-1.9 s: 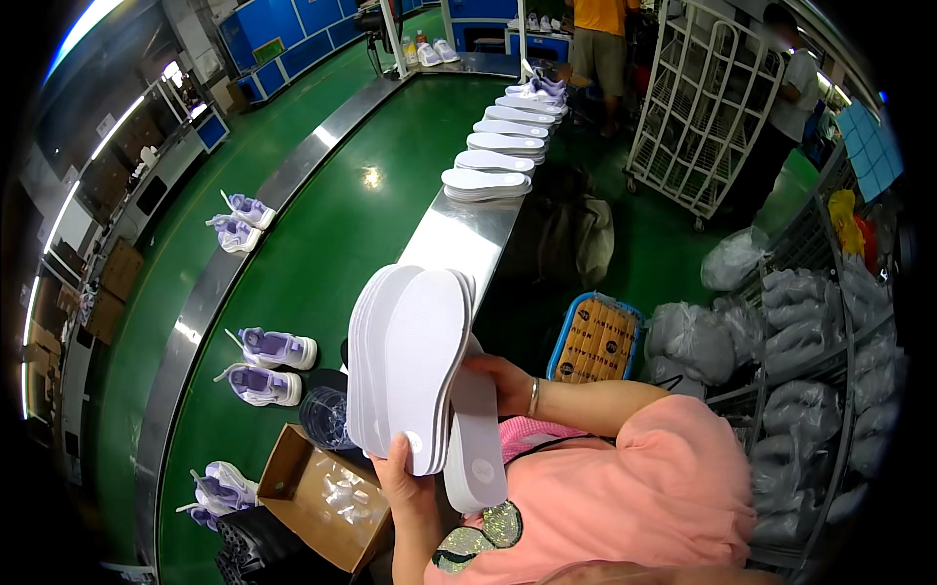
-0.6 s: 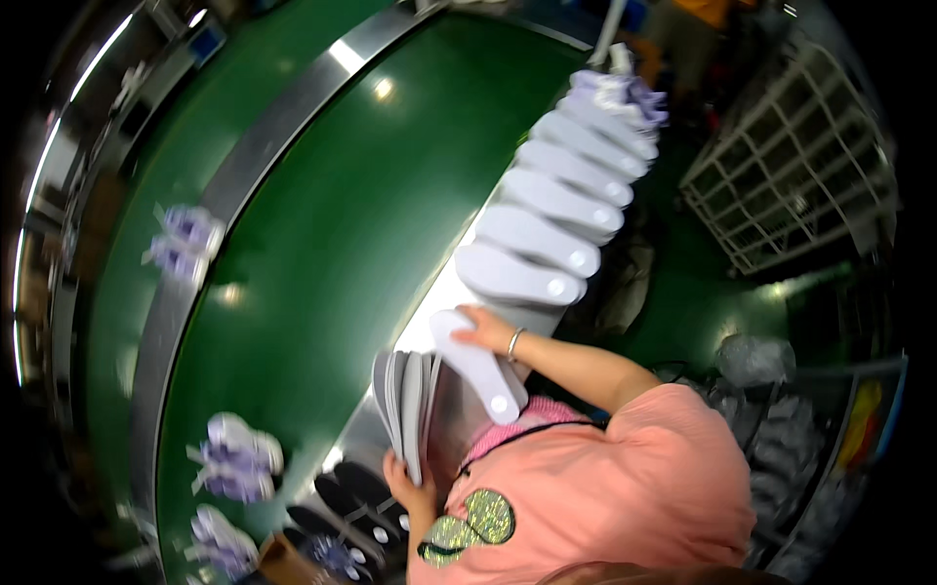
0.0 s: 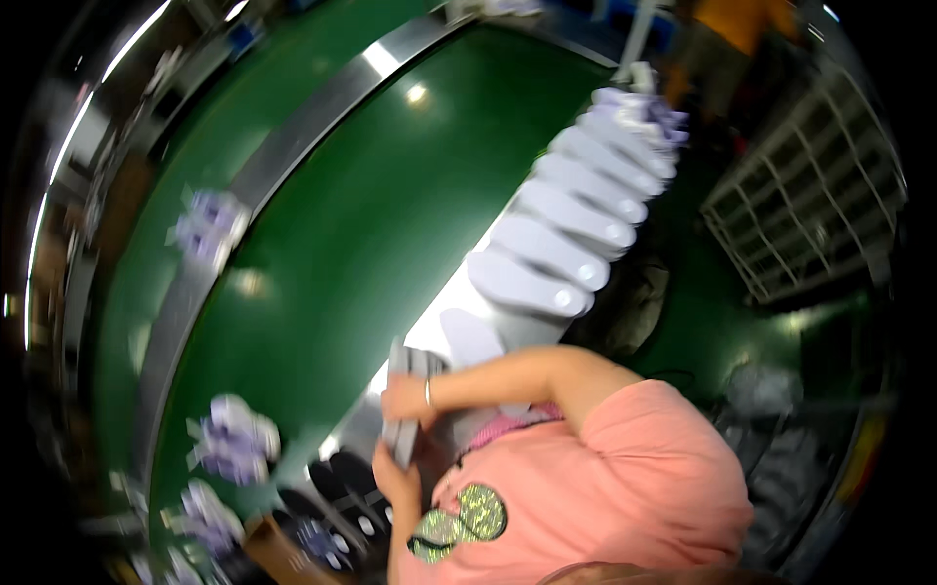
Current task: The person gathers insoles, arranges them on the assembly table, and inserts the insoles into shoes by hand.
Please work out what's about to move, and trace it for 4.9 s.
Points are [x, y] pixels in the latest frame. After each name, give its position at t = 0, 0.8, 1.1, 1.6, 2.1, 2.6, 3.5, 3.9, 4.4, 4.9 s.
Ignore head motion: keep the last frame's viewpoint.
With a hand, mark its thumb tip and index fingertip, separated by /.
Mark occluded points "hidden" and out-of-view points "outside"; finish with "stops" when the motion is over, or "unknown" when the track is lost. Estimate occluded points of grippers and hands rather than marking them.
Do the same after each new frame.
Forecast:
thick stack of white insoles: [407, 395] [385, 406] [386, 411] [394, 394] [396, 386] [439, 368] [532, 276] stops
thin stack of white insoles: [473, 344] [473, 344] [473, 344] [473, 344] [488, 341] [474, 325] [559, 240] [552, 231] [558, 240] [558, 240]
left hand: [410, 461]/[383, 439] [411, 423]/[378, 407] [412, 432]/[372, 413] [415, 409]/[378, 401] [419, 401]/[381, 400] [448, 375]/[422, 374] [532, 282]/[539, 283] [545, 280]/[540, 304] [487, 314]/[490, 318] [450, 352]/[434, 339]
right hand: [423, 423]/[401, 416] [425, 388]/[379, 372] [420, 384]/[381, 382] [424, 385]/[383, 365] [504, 348]/[521, 325] [479, 357]/[485, 334] [579, 247]/[568, 239] [571, 265]/[569, 224] [613, 235]/[618, 213] [681, 149]/[687, 140]

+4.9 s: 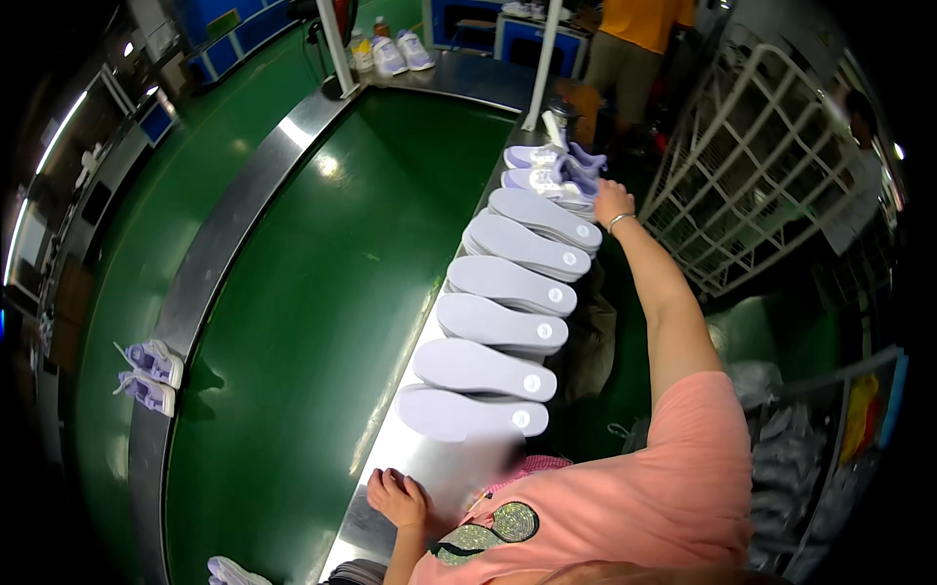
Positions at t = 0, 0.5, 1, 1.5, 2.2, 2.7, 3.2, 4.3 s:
white and purple sneaker: [546, 183] [556, 182] [491, 85] [335, 520] [368, 541] [368, 533] [375, 531] [366, 538]
white and purple sneaker: [553, 158] [552, 155] [473, 35] [318, 471] [376, 488] stops
left hand: [408, 481]/[389, 473] [415, 480]/[394, 472] [411, 472]/[390, 464] [413, 515]/[350, 538] [371, 534]/[360, 526] [378, 529]/[366, 523] [526, 570]/[520, 571] [479, 570]/[478, 566]
right hand: [597, 199]/[602, 186] [588, 168]/[585, 156] [534, 93]/[529, 86] [363, 478]/[357, 472] [455, 542]/[434, 538] [458, 535]/[448, 529] [457, 533]/[448, 516] [442, 554]/[424, 546]

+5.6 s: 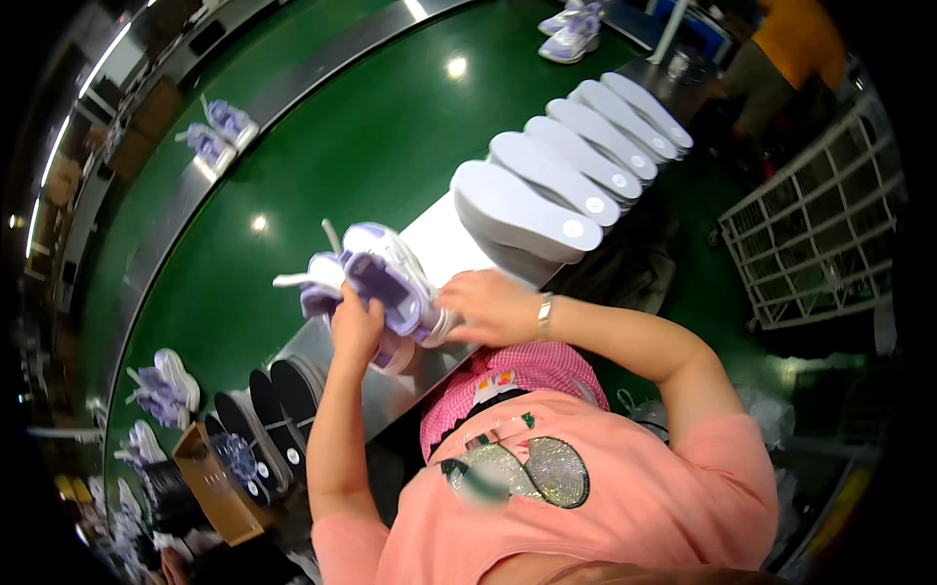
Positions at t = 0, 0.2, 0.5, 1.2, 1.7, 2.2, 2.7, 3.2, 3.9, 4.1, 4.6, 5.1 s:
white and purple sneaker: [344, 307] [353, 293] [361, 297] [371, 297] [371, 299] [373, 299] [365, 288] [366, 292] [389, 305] [389, 307] [385, 308] [374, 311]
white and purple sneaker: [398, 282] [413, 274] [409, 271] [420, 260] [419, 258] [416, 260] [414, 253] [415, 255] [431, 265] [430, 267] [421, 274] [421, 274]
left hand: [377, 298]/[352, 278] [404, 296]/[371, 272] [415, 296]/[385, 277] [412, 282]/[396, 269] [418, 283]/[400, 272] [423, 287]/[398, 272] [410, 274]/[390, 261] [415, 279]/[393, 265] [438, 360]/[429, 344] [437, 367]/[432, 351] [400, 343]/[361, 333] [397, 359]/[366, 334]
right hand: [457, 332]/[444, 306] [480, 302]/[471, 285] [443, 298]/[439, 293] [433, 293]/[438, 283] [413, 284]/[407, 263] [477, 319]/[472, 306] unknown

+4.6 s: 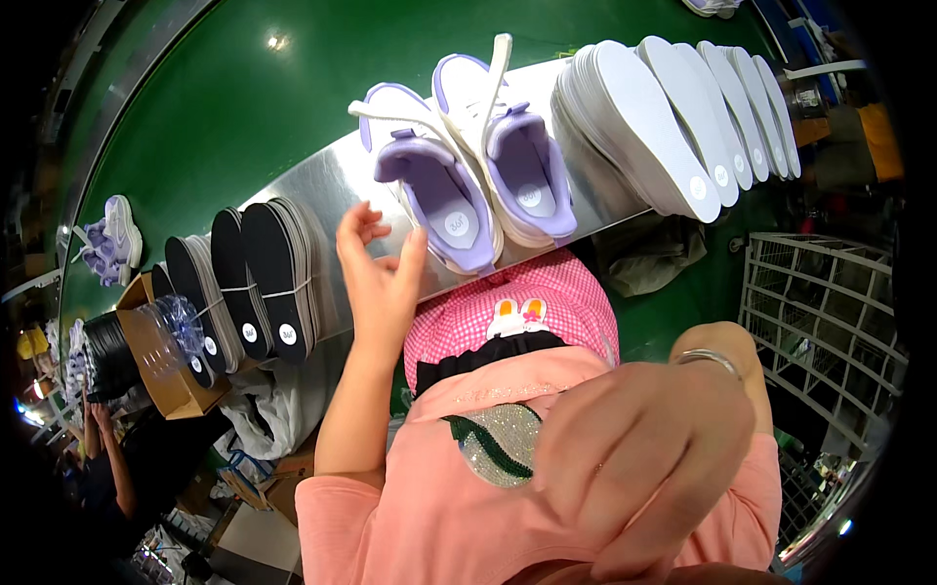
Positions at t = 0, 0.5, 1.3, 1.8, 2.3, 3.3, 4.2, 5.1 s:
white and purple sneaker: [427, 178] [410, 178] [411, 175] [374, 183] [345, 264] [345, 264] [361, 106] [248, 94]
white and purple sneaker: [505, 151] [505, 151] [505, 151] [505, 151] [505, 151] [505, 151] [446, 134] [339, 39]
left hand: [435, 236]/[380, 203] [418, 250]/[386, 205] [411, 251]/[383, 212] [414, 213]/[371, 176] unknown
right hand: [599, 542]/[583, 543] [587, 584]/[558, 570] outside outside [734, 560]/outside [480, 327]/[454, 313] unknown

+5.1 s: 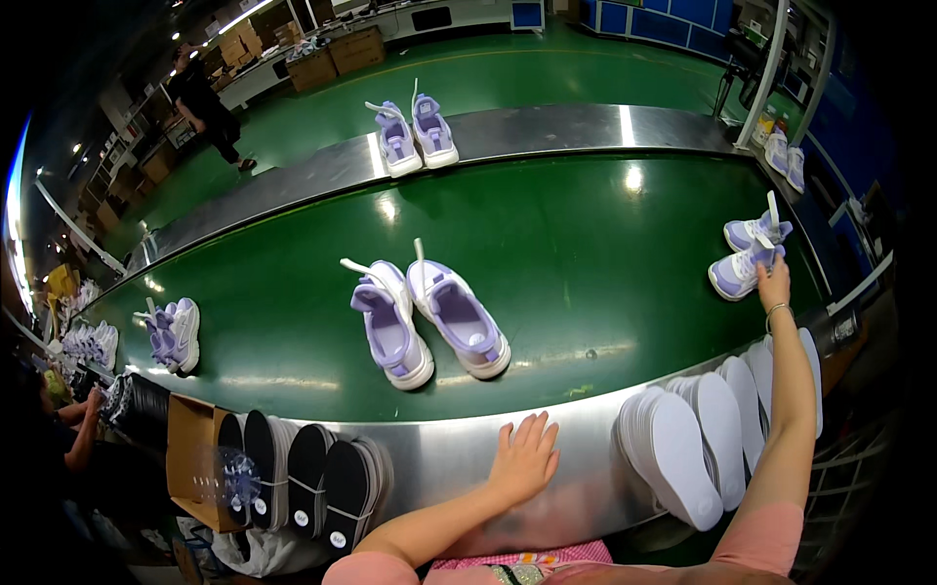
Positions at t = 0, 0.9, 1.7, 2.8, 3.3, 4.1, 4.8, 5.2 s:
white and purple sneaker: [458, 317] [422, 315] [385, 292] stops
white and purple sneaker: [741, 272] [663, 243] [529, 506] [533, 494] [536, 504] [514, 475] [517, 461] [517, 457]
left hand: [556, 452]/[552, 427] [503, 365]/[489, 335] [527, 473]/[523, 446] [514, 433]/[526, 430] [546, 492]/[526, 458] [496, 468]/[470, 423] [486, 454]/[470, 415] [488, 450]/[472, 411]
right hand: [763, 263]/[781, 248] [714, 193]/[711, 202] [578, 426]/[580, 442] [538, 448]/[541, 459] [668, 461]/[674, 441] [714, 455]/[735, 429] [702, 455]/[728, 424] [703, 453]/[729, 422]

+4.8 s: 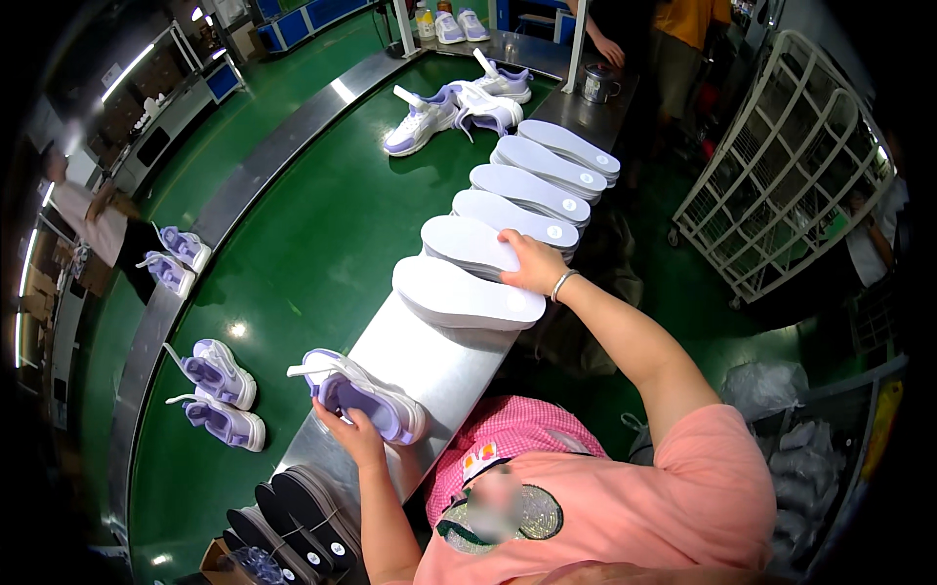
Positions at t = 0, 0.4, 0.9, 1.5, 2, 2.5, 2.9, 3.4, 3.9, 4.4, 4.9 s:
blue stool with cardboard seat: hidden hidden hidden hidden hidden hidden hidden hidden [435, 537] [556, 539] [543, 543]
left hand: [349, 410]/[313, 395] [349, 407]/[313, 392] [347, 407]/[311, 391] [350, 405]/[315, 389] [352, 396]/[317, 388] [359, 430]/[337, 434] [353, 423]/[332, 429] [356, 427]/[336, 433] [430, 473]/[411, 469] [554, 562]/[588, 575] [524, 572]/[532, 561]
right hand: [506, 275]/[504, 237] [506, 273]/[504, 236] [498, 276]/[496, 240] [506, 274]/[505, 239] [504, 267]/[503, 240] [492, 136]/[488, 122] [464, 139]/[462, 132] [477, 91]/[479, 99] [503, 99]/[495, 90] [320, 331]/[296, 340] [295, 350]/[275, 349]

